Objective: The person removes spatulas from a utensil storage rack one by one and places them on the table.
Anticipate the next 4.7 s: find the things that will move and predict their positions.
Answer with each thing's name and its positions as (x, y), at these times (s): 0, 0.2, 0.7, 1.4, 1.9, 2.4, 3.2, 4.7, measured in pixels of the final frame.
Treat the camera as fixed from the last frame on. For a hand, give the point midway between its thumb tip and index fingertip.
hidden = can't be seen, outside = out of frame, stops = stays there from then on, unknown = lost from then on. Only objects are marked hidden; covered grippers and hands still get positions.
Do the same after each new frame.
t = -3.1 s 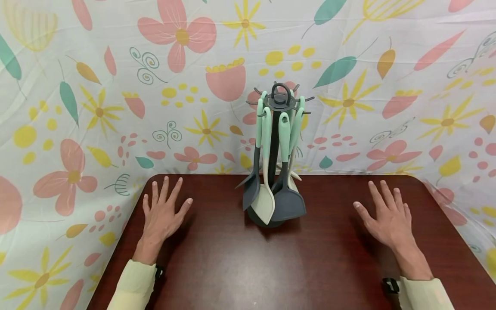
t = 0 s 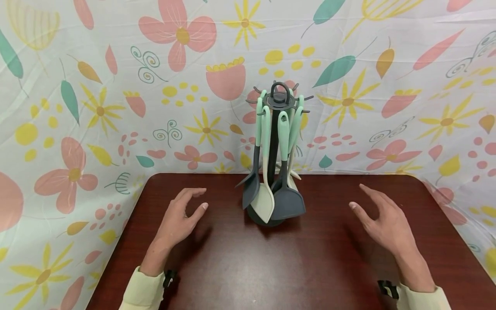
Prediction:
left hand: (215, 197) (218, 197) (233, 196) (254, 180) (261, 171) (268, 163) (278, 155) (282, 155)
right hand: (364, 194) (362, 192) (356, 186) (341, 171) (330, 160) (322, 156) (312, 145) (297, 145)

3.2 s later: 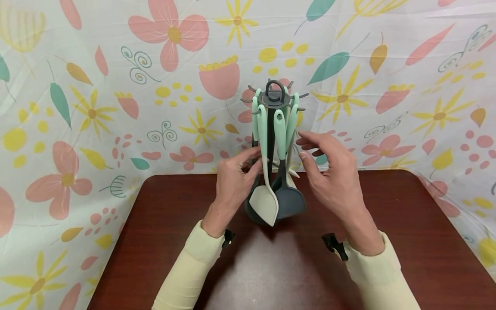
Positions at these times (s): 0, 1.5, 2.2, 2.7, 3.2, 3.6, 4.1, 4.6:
dark gray spatula with mint handle: (286, 160) (284, 158) (286, 158) (289, 158) (295, 159) (300, 161) (311, 163) (322, 169)
right hand: (307, 142) (293, 143) (297, 141) (303, 142) (309, 146) (314, 150) (326, 150) (335, 155)

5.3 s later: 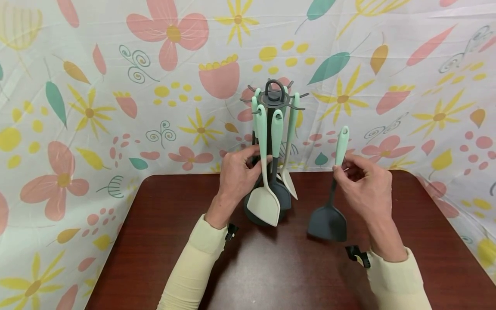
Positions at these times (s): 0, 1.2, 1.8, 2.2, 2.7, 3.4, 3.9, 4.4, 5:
dark gray spatula with mint handle: (335, 183) (333, 205) (330, 213) (327, 218) (326, 223) stops
right hand: (344, 163) (339, 180) (337, 186) (335, 194) (336, 199) (334, 203) stops

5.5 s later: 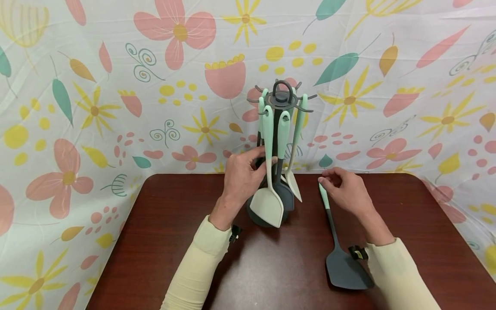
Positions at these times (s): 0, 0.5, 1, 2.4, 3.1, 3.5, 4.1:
cream spatula with mint handle: (294, 151) (294, 151) (294, 151) (297, 147) (307, 147) (315, 149) (323, 155)
right hand: (329, 178) (315, 157) (301, 153) (301, 151) (309, 151) (317, 153) (326, 156)

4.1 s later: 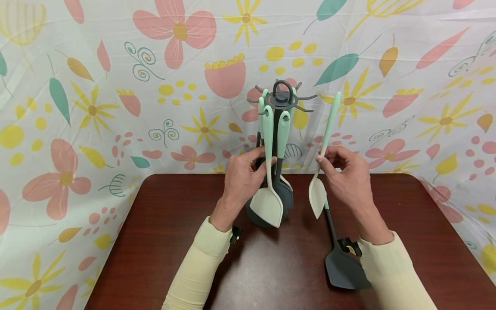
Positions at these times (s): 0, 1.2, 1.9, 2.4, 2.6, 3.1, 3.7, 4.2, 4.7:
cream spatula with mint handle: (322, 155) (341, 173) (347, 194) (347, 208) (349, 214) (349, 221) (350, 228) (352, 232) (352, 234)
right hand: (326, 156) (346, 170) (354, 187) (353, 201) (354, 205) (355, 214) (356, 221) (358, 225) (359, 226)

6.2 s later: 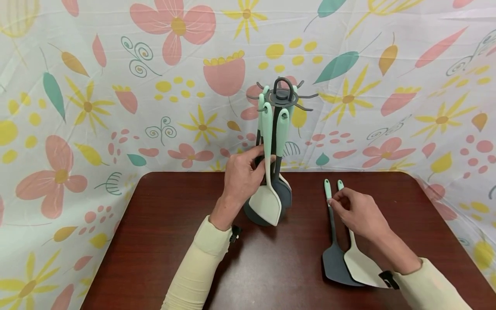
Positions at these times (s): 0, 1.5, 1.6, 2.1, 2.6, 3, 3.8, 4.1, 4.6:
cream spatula with mint handle: (284, 181) (284, 181) (284, 181) (283, 156) (284, 148) (287, 144) (306, 142) (320, 144) (345, 152)
right hand: (338, 202) (290, 152) (289, 153) (290, 156) (292, 154) (295, 151) (312, 145) (325, 147) (350, 158)

